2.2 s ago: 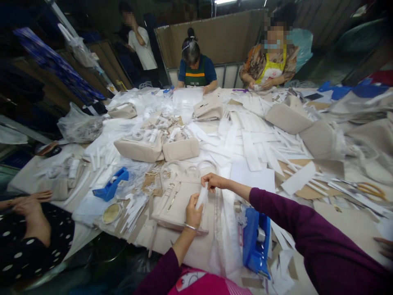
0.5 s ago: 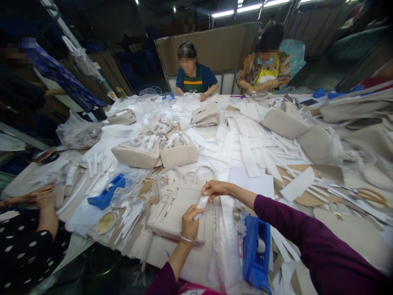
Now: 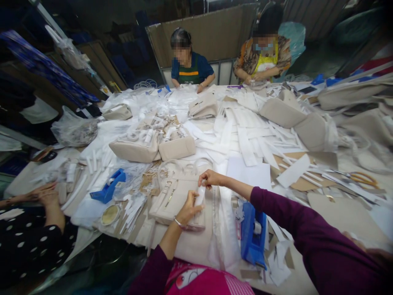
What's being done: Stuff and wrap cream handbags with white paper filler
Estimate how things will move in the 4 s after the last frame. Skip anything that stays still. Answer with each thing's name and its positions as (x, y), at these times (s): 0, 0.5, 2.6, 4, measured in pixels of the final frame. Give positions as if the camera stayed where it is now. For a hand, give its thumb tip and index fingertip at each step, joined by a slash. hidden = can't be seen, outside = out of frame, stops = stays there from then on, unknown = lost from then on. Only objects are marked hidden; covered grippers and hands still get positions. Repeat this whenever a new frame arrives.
left hand: (203, 203)/(200, 195) (202, 188)/(201, 190) unknown
right hand: (204, 186)/(200, 186) (203, 186)/(197, 187) (226, 215)/(222, 211) (248, 278)/(249, 285)

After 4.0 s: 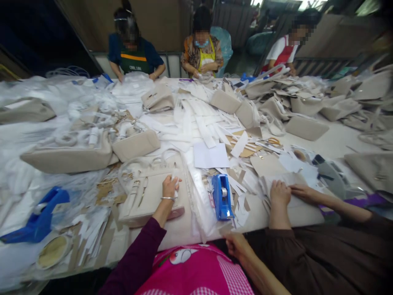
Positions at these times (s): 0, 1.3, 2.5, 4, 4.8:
white wrapping paper: (174, 185) (176, 175) (169, 180) (173, 177) (175, 183)
left hand: (178, 177)/(176, 178) (179, 177)/(176, 174) (173, 183)/(173, 183) (178, 187)/(177, 185) (178, 188)/(175, 184)
right hand: (224, 229)/(225, 234) (187, 177)/(183, 174) (168, 174)/(169, 166) (217, 202)/(213, 194) (233, 228)/(232, 228)

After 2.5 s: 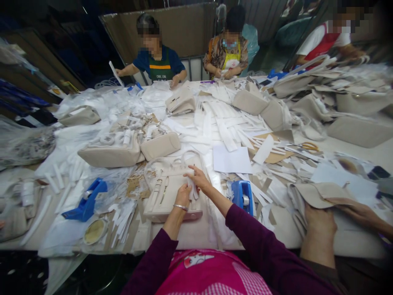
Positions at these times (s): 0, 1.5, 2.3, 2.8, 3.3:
cream handbag with buckled straps: (173, 193) (175, 197) (173, 199) (168, 199) (166, 200)
left hand: (194, 186)/(194, 185) (199, 190)/(197, 187) (199, 191)/(196, 187) stops
right hand: (190, 176)/(190, 169) (239, 211)/(236, 203) (258, 243)/(256, 243) (215, 218)/(214, 220) (199, 192)/(198, 194)

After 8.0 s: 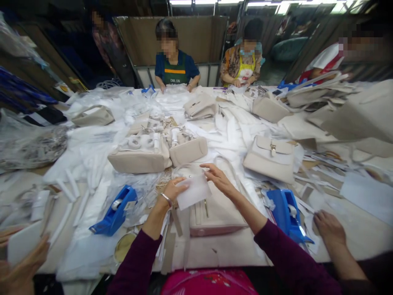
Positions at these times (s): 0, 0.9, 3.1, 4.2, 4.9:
white wrapping paper sheet: (193, 189) (216, 183) (198, 186) stops
left hand: (190, 186)/(189, 182) (201, 194)/(196, 191) (202, 193)/(198, 188) (199, 194)/(201, 190) (200, 196)/(196, 189)
right hand: (206, 178)/(200, 171) (218, 193)/(216, 182) (201, 195)/(201, 191) (197, 187)/(199, 186) (202, 193)/(199, 189)

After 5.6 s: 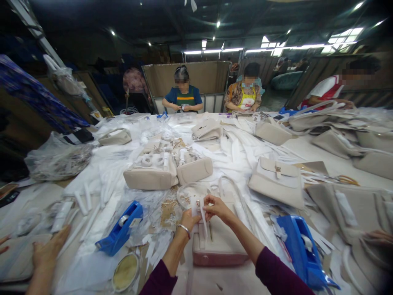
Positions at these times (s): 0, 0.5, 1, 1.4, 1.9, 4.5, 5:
cream handbag with buckled straps: (220, 234) (222, 236) (229, 240) (231, 241) (234, 240) (227, 236) (230, 233)
white wrapping paper sheet: (197, 206) (200, 210) (202, 212) (203, 214) (203, 223) (202, 207) (204, 204)
right hand: (203, 208)/(204, 205) (202, 207)/(203, 204) (208, 212)/(202, 206) (211, 217)/(204, 215) (206, 213)/(202, 217) (206, 206)/(208, 205) (207, 203)/(209, 204)

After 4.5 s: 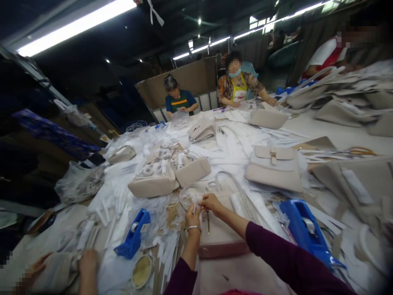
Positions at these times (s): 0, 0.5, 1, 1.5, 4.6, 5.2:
cream handbag with buckled straps: (221, 227) (222, 224) (220, 202) (223, 224) (224, 221) (226, 224)
white wrapping paper sheet: (196, 204) (196, 201) (195, 202) (199, 200) (205, 209) (206, 206)
right hand: (199, 202)/(201, 201) (199, 200)/(202, 201) (198, 200)/(203, 202) (203, 201)/(206, 202) (355, 268)/(353, 268) (302, 270)/(302, 276)

